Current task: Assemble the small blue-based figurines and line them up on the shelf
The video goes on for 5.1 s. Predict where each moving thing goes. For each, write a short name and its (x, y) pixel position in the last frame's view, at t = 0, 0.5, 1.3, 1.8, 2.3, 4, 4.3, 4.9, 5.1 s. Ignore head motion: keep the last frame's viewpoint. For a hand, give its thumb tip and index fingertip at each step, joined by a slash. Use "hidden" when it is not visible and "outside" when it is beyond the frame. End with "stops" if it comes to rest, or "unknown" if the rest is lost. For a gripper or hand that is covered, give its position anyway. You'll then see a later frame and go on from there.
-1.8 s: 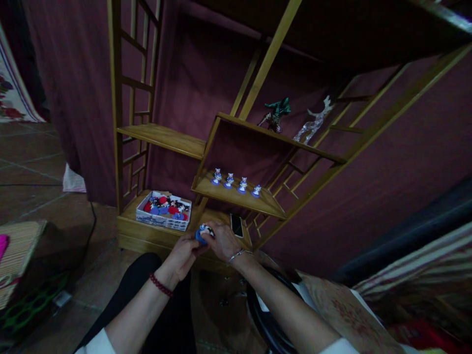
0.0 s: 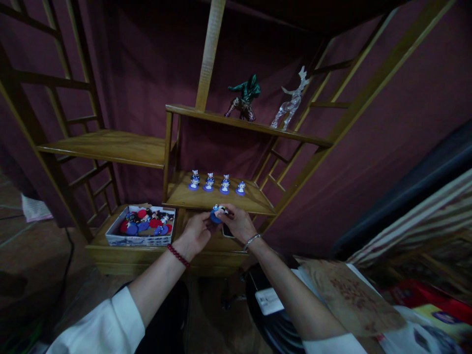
blue and white cartoon figurine on a blue base: (218, 213) (223, 209) (228, 212) (233, 208) (238, 205) (247, 198) stops
left hand: (212, 214)/(215, 212) (218, 212)/(221, 209) (223, 218)/(226, 213) (229, 212)/(233, 209) (233, 212)/(235, 207) (240, 208)/(249, 199) (236, 209)/(245, 202) (237, 210)/(243, 206) (237, 210)/(244, 205)
right hand: (218, 213)/(217, 207) (223, 210)/(221, 204) (228, 212)/(226, 206) (232, 209)/(230, 202) (236, 207)/(234, 205) (244, 197)/(242, 196) stops

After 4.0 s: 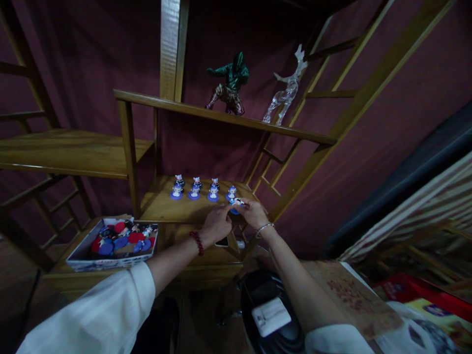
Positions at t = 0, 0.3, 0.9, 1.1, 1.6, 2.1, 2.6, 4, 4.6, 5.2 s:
blue and white cartoon figurine on a blue base: (237, 206) (236, 207) (235, 207) (235, 207) (234, 205) (235, 206) (234, 206) (249, 190) (235, 181) (230, 183)
left hand: (229, 221)/(240, 209) (225, 220)/(235, 211) (225, 222)/(233, 216) (226, 222)/(234, 215) (228, 229)/(234, 214) (226, 230)/(234, 214) (224, 228)/(232, 218) (227, 226)/(231, 218) stops
right hand: (233, 206)/(232, 204) (232, 207)/(230, 205) (232, 207)/(230, 206) (231, 207)/(230, 206) (232, 208)/(230, 205) (233, 212)/(231, 203) (232, 215)/(232, 206) (246, 191)/(246, 189) (234, 183)/(233, 180) (229, 186)/(228, 182)

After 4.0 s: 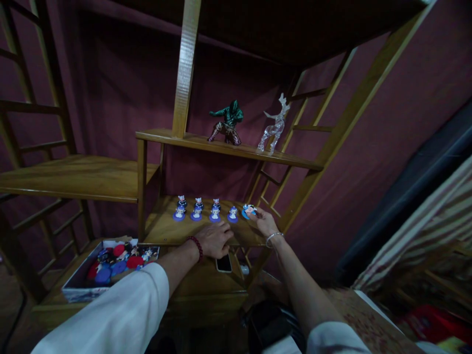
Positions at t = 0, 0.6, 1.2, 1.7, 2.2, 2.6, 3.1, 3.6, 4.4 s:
blue and white cartoon figurine on a blue base: (249, 211) (235, 202) (231, 204) stops
right hand: (245, 213)/(245, 210) (234, 204)/(233, 201) (230, 207)/(228, 202) (230, 208)/(228, 204) (237, 209)/(235, 203) (242, 218)/(240, 211) (228, 219)/(232, 211) (229, 220)/(232, 212) (238, 226)/(241, 218)

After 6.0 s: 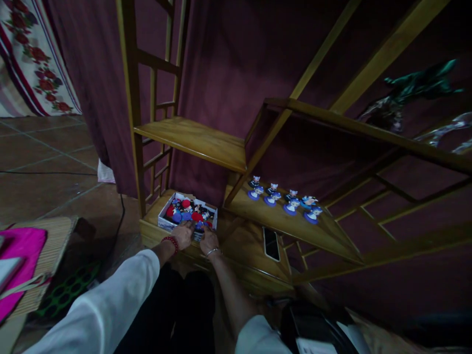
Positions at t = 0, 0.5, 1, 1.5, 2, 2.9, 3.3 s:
right hand: (205, 236)/(200, 226) (199, 228)/(196, 228) (195, 227)/(193, 226) stops

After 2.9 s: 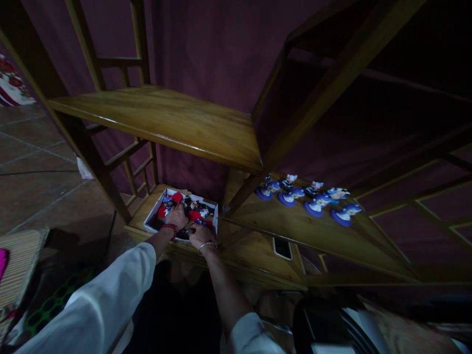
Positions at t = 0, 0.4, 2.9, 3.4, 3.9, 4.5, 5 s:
right hand: (191, 231)/(189, 230) (192, 230)/(188, 230) (194, 239)/(190, 242) (193, 235)/(191, 238) unknown

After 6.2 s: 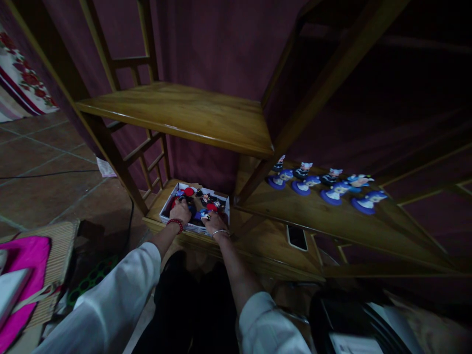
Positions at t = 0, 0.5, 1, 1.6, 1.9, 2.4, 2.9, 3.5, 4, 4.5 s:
small white, black and blue cartoon figurine: (205, 214) (208, 213) (210, 210) (208, 225) (205, 234) (204, 240) (208, 249) (208, 241) (211, 231) (219, 226)
left hand: (186, 209)/(186, 204) (192, 211)/(198, 210) unknown
right hand: (203, 218)/(206, 217) (205, 216)/(206, 210) (209, 215)/(209, 208) (205, 229)/(207, 224) (206, 235)/(208, 224) (206, 238)/(206, 233) unknown

